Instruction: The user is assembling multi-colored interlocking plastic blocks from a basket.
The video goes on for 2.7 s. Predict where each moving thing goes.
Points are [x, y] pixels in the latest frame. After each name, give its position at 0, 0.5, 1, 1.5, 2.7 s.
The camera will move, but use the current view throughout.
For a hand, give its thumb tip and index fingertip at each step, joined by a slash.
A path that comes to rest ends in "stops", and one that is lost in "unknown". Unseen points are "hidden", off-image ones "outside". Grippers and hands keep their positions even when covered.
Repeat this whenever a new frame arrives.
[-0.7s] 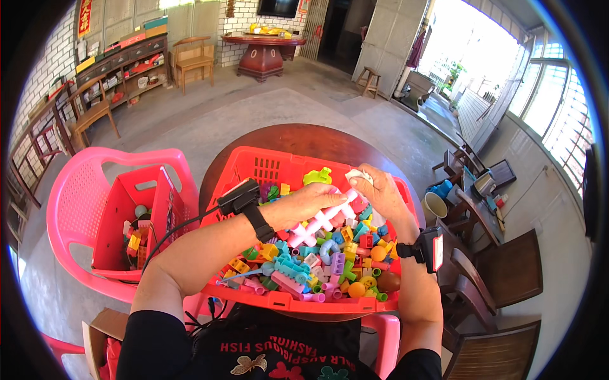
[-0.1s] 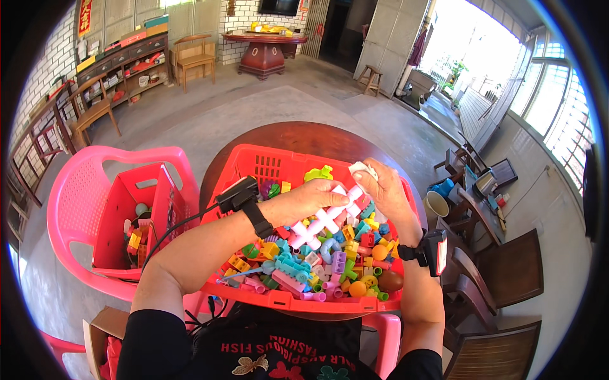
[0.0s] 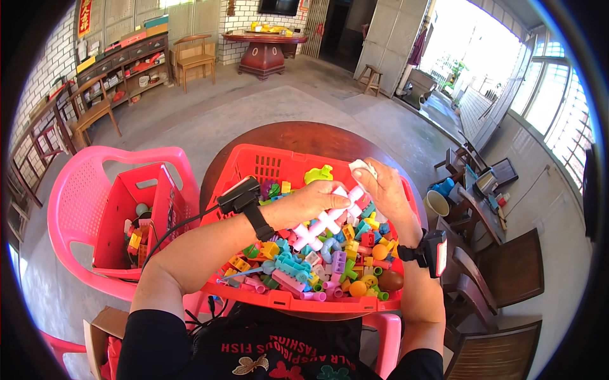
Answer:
pink cross-shaped pipe block chain: [326, 220] [327, 216] [328, 213] [328, 208] [133, 196]
white wiping cloth: [364, 168] [370, 168] [373, 179] [374, 182] [346, 201]
left hand: [350, 199]/[350, 206] [349, 195]/[353, 198] [347, 194]/[351, 200] [345, 184]/[352, 191] [140, 190]/[135, 187]
right hand: [354, 172]/[364, 177] [359, 171]/[361, 169] [362, 169]/[354, 165] [365, 167]/[359, 161] [346, 202]/[345, 195]

